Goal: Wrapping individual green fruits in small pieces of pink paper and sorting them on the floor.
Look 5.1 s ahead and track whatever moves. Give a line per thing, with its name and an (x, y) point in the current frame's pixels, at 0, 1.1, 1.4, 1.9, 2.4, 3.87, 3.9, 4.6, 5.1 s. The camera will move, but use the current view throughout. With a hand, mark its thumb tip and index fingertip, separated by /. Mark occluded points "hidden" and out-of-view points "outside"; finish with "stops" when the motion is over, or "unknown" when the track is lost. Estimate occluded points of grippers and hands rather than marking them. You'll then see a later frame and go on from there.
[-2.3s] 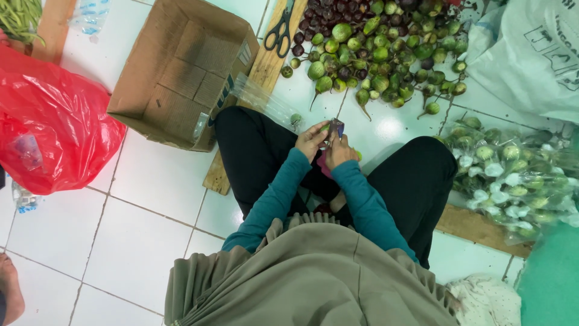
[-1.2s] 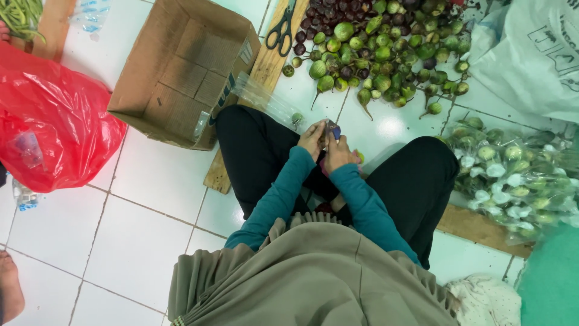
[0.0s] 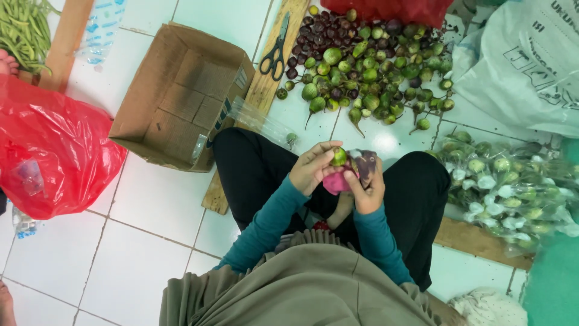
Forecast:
pink and purple cloth: (348, 176) (354, 198) (351, 201) (352, 192) (350, 196) (353, 193) (352, 190) (350, 180) (354, 191)
small round green eggplant: (338, 157) (349, 179) (352, 179) (348, 174) (348, 177) (352, 172) (350, 171) (342, 172) (352, 170)
left hand: (333, 153)/(340, 143) (349, 186)/(348, 169) (352, 191)/(348, 169) (349, 181)/(348, 161) (348, 178)/(350, 162) (350, 176)/(354, 158) (350, 175)/(354, 158) (345, 172)/(352, 159) (349, 176)/(353, 158)
right hand: (346, 172)/(358, 156) (356, 193)/(361, 197) (364, 178)/(364, 177) (356, 183)/(355, 185) (362, 175)/(361, 176) (364, 176)/(364, 179) (355, 178)/(360, 177) (350, 174)/(355, 172) (366, 175)/(368, 169)

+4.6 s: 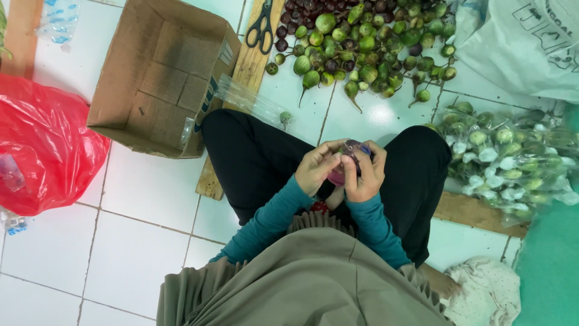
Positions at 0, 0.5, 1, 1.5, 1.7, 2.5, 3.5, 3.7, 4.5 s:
pink and purple cloth: (346, 163) (351, 174) (357, 178) (347, 183) (348, 179) (344, 179) (338, 168) (338, 169) (334, 164)
small round green eggplant: (337, 154) (348, 151) (352, 160) (346, 163) (344, 160) (342, 161) (330, 157) (333, 158) hidden
left hand: (341, 154)/(348, 139) (345, 157)/(349, 138) (343, 162)/(355, 148) (340, 164)/(348, 143) (340, 157)/(345, 132) (339, 155)/(344, 139) (333, 147)/(339, 138) (334, 147)/(337, 145) (326, 143)/(327, 146)
right hand: (346, 156)/(351, 154) (363, 156)/(365, 150) (384, 148)/(376, 144) (363, 147)/(358, 148) (355, 159)/(359, 151) (353, 150)/(350, 149) (337, 156)/(340, 147) (346, 148)/(346, 143) (331, 151)/(339, 138)

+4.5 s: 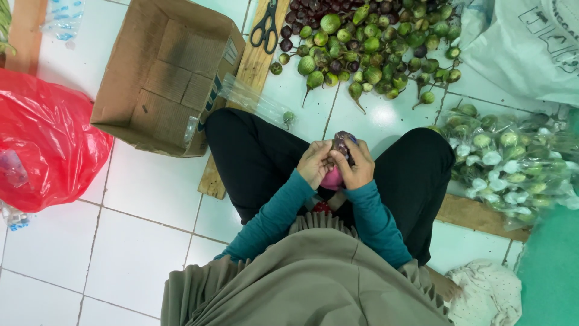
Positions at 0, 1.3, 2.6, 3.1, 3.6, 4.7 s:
pink and purple cloth: (337, 165) (331, 175) (346, 138) (357, 153) stops
small round green eggplant: hidden (331, 147) hidden hidden (275, 100) (275, 100)
narrow clear plastic bag: (257, 101) (268, 97) (318, 119) (288, 118) (253, 100) (232, 101)
left hand: (329, 143)/(330, 146) (275, 88)/(276, 85) (330, 128)/(324, 130) (295, 112)/(293, 111) (258, 79)/(247, 54) (340, 104)/(349, 95)
right hand: (334, 151)/(343, 138) (333, 150)/(328, 139) (337, 105)/(345, 98) (358, 115)/(360, 109) (358, 116)/(357, 114) (364, 120)/(359, 122)

